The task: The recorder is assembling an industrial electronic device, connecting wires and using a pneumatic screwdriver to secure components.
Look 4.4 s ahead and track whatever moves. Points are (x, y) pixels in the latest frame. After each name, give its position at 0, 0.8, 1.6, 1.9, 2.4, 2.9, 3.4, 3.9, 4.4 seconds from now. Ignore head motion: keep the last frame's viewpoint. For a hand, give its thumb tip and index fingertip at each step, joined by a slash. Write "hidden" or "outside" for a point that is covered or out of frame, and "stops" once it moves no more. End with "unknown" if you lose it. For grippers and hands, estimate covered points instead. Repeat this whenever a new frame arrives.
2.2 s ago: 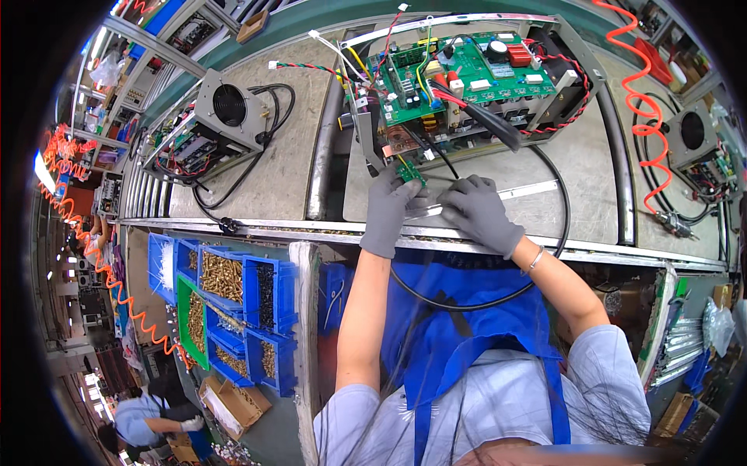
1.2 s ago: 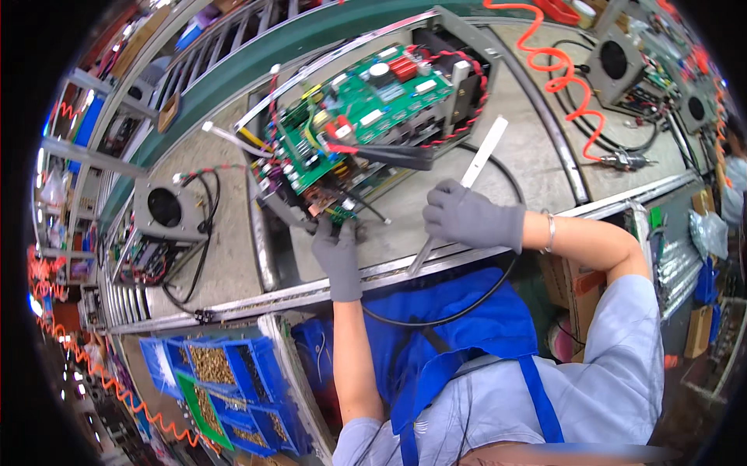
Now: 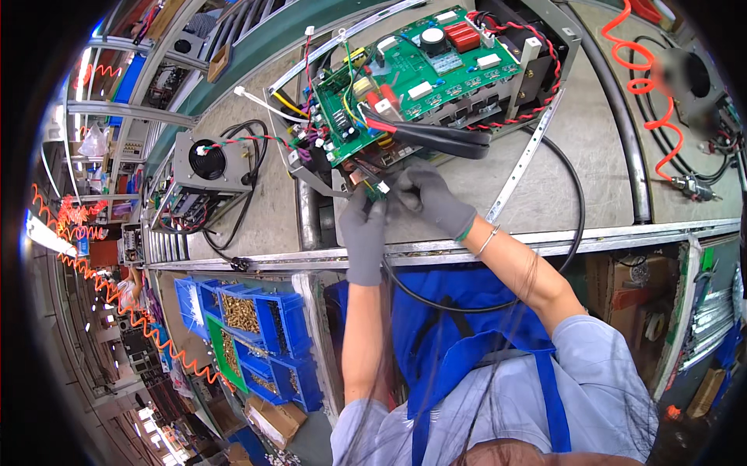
small green circuit board: (375, 190) (370, 177) (377, 173) (370, 175) (372, 177) (372, 178) (368, 183) stops
pneumatic screwdriver with orange coiled hose: (694, 188) (700, 196) (685, 242) (542, 276) (468, 272) (469, 268) (470, 272) (476, 264) (459, 264)
left hand: (381, 200)/(370, 182) (381, 181)/(369, 166) (382, 182)/(378, 175) (377, 181)/(375, 174) (379, 183)/(371, 173) (379, 183)/(377, 175) (376, 187)/(367, 177) (385, 185)/(360, 181) (374, 184)/(353, 180)
right hand: (402, 184)/(396, 184) (701, 187)/(697, 185) (697, 226)/(688, 220) (548, 288)/(523, 249) (462, 294)/(446, 253) (470, 277)/(445, 260) (474, 266)/(444, 266) (472, 281)/(451, 248) (450, 280)/(439, 245)

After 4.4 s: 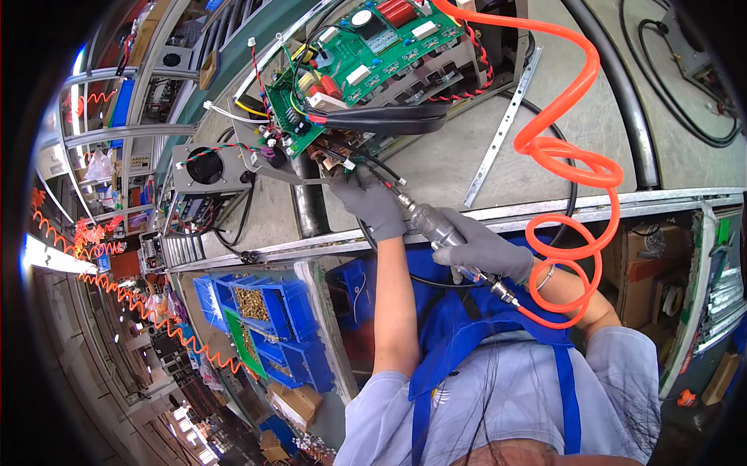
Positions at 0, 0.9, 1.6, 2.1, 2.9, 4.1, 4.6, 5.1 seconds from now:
small green circuit board: (350, 170) (344, 171) (357, 173) (363, 153) (366, 156) (361, 152) (361, 149) (364, 147)
pneumatic screwdriver with orange coiled hose: (449, 241) (443, 232) (435, 241) (424, 245) (418, 248) (413, 251) (418, 245) (398, 251)
left hand: (360, 167)/(339, 166) (355, 181)/(330, 171) (365, 172)/(315, 142) (362, 152)/(323, 129) (370, 154)/(334, 132) (365, 146)/(333, 128) stops
right hand: (438, 259)/(429, 222) (431, 241)/(419, 218) (422, 254)/(417, 221) (409, 261)/(417, 212) (402, 262)/(411, 216) (396, 258)/(403, 224) (401, 250)/(408, 225) (380, 254)/(391, 231)

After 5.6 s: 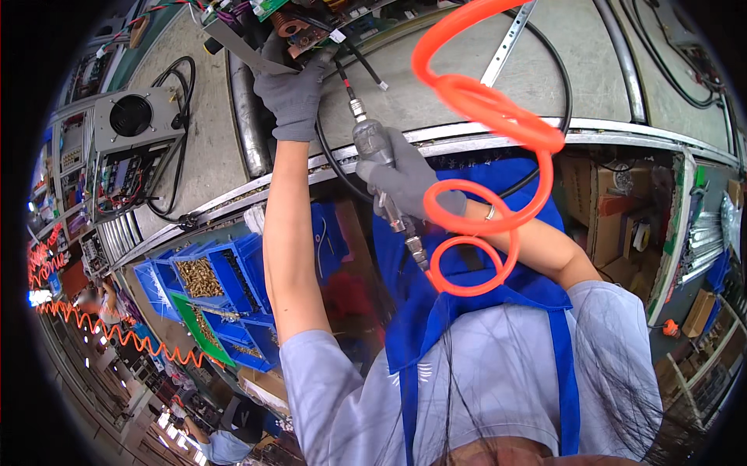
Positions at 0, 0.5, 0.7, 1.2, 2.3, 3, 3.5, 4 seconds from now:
small green circuit board: (326, 52) (325, 50) (324, 53) (322, 49) (325, 52) (317, 67) stops
pneumatic screwdriver with orange coiled hose: (382, 167) (402, 151) (386, 162) (379, 161) (379, 165) (415, 184) (424, 181) (523, 210)
left hand: (330, 51)/(288, 30) (326, 51)/(286, 30) (327, 50)/(287, 29) (323, 50)/(286, 27) (321, 52)/(285, 26) (323, 68)/(293, 26) (324, 65)/(295, 25) (326, 60)/(294, 21)
right hand: (362, 169)/(368, 143) (382, 158)/(384, 134) (366, 166)/(373, 142) (357, 163)/(366, 143) (352, 175)/(362, 138) (390, 189)/(390, 170) (397, 191)/(395, 160) (519, 234)/(488, 194)

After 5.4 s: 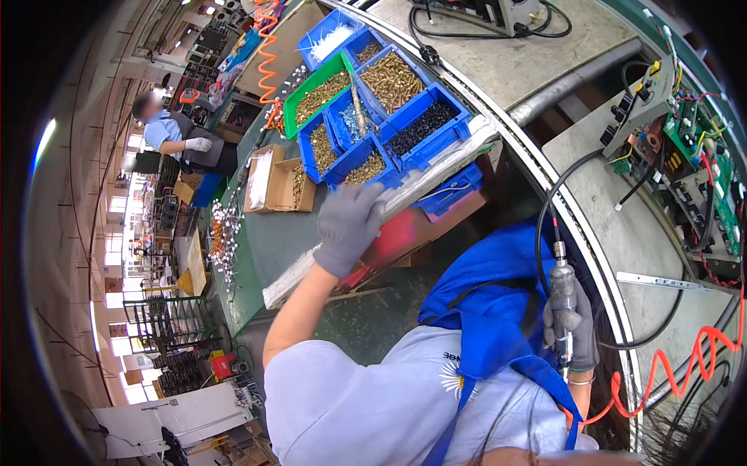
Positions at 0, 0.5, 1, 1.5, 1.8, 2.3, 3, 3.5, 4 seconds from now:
pneumatic screwdriver with orange coiled hose: (564, 303) (547, 309) (531, 304) (532, 306) (547, 312) (581, 330) (589, 318) (583, 262) (572, 235)
left hand: (379, 204)/(380, 192) (394, 176)/(389, 154) (352, 204)/(342, 201) (398, 187)/(410, 175) (410, 186)/(418, 179) (582, 186)/(586, 189) (595, 189)/(587, 194) (594, 146)/(591, 116) (587, 146)/(593, 124)
right hand: (565, 313)/(555, 275) (546, 326)/(541, 278) (526, 328)/(521, 278) (526, 329)/(521, 280) (538, 332)/(536, 286) (570, 345)/(577, 294) (587, 334)/(576, 288) (573, 253)/(595, 234) (562, 222)/(578, 214)

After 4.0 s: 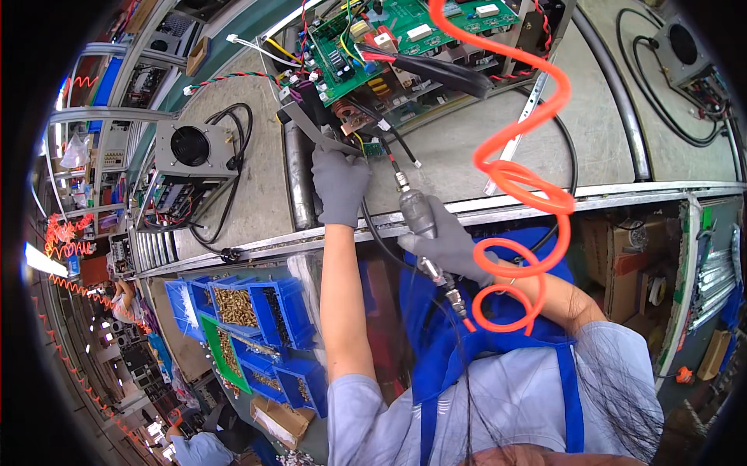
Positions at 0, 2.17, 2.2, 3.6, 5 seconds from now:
pneumatic screwdriver with orange coiled hose: (425, 230) (427, 231) (427, 231) (424, 229) (453, 249)
left hand: (355, 161)/(336, 143) (432, 269)/(442, 259) (432, 269)/(442, 259) (422, 262)/(437, 255) (451, 279)/(463, 275)
right hand: (404, 243)/(412, 208) (414, 244)/(420, 195) (414, 243)/(419, 194) (411, 232)/(413, 189) (450, 273)/(436, 211)

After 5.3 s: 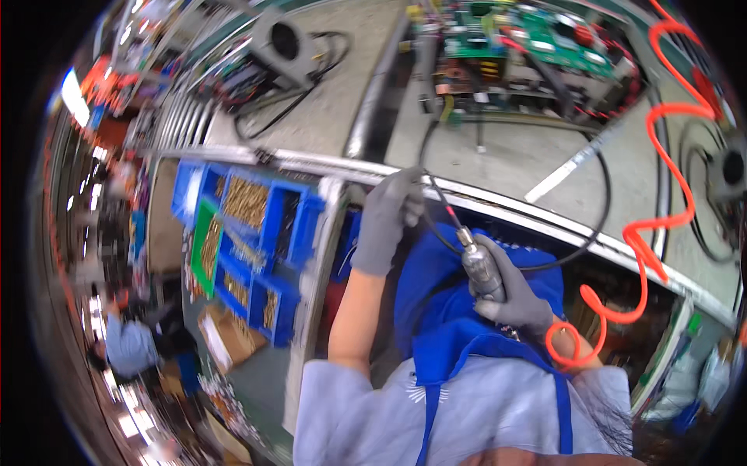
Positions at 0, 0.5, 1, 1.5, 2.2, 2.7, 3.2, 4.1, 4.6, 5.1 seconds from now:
pneumatic screwdriver with orange coiled hose: (484, 280) (479, 277) (518, 262) (518, 270) (503, 260) (521, 274) (526, 268) (507, 240) (503, 232) (492, 225)
left hand: (411, 179)/(426, 178) (308, 233)/(305, 230) (271, 290)/(265, 294) (268, 307)/(267, 310) (254, 301)/(254, 301) (437, 160)/(448, 168) (445, 165)/(452, 175) (440, 125)/(439, 125) (447, 125)/(448, 125) (442, 132)/(447, 119)
right hand: (480, 309)/(476, 239) (491, 305)/(460, 251) (547, 269)/(490, 257) (544, 292)/(495, 265) (502, 293)/(484, 250) (519, 309)/(509, 241) (535, 302)/(508, 241) (505, 263)/(495, 210) (499, 245)/(490, 204) (484, 235)/(483, 195)

